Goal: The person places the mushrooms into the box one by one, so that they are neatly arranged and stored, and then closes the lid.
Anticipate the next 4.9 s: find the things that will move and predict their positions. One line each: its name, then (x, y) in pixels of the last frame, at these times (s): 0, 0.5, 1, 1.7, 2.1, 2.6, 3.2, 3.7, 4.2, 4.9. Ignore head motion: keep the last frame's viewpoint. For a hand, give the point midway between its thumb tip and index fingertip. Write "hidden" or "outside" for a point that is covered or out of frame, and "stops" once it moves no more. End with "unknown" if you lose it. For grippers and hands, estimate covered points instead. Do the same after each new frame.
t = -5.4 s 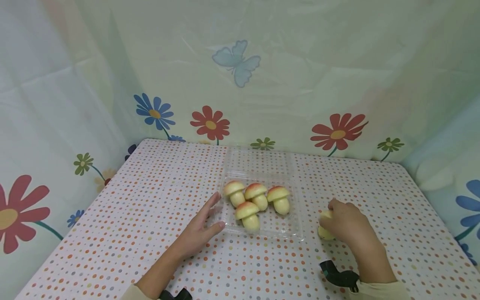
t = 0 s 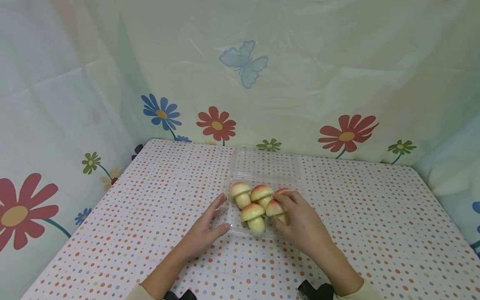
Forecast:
yellow toy mushroom with red-tipped cap: (277, 211) (275, 215) (273, 219) (273, 219) (274, 219) stops
right hand: (284, 208) (283, 213) (283, 217) (283, 217) (283, 217) (285, 210) (293, 194) (300, 187) (314, 177) (311, 170)

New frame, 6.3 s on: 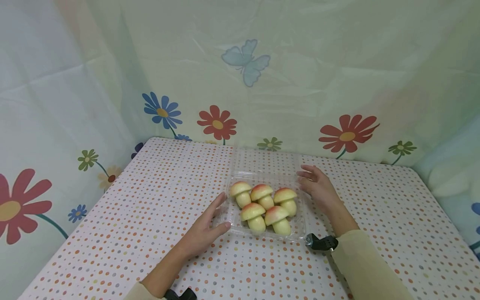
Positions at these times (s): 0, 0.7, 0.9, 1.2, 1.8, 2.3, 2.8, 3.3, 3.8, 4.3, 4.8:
clear plastic hinged box lid: (267, 163) (268, 155) (268, 151) (269, 144) (271, 146) (271, 157) (269, 169) (266, 184) (265, 193) (264, 200) (263, 203)
right hand: (310, 171) (312, 168) (313, 167) (316, 164) (320, 166) (321, 171) (319, 179) (319, 187) (318, 206) (317, 216) (316, 217)

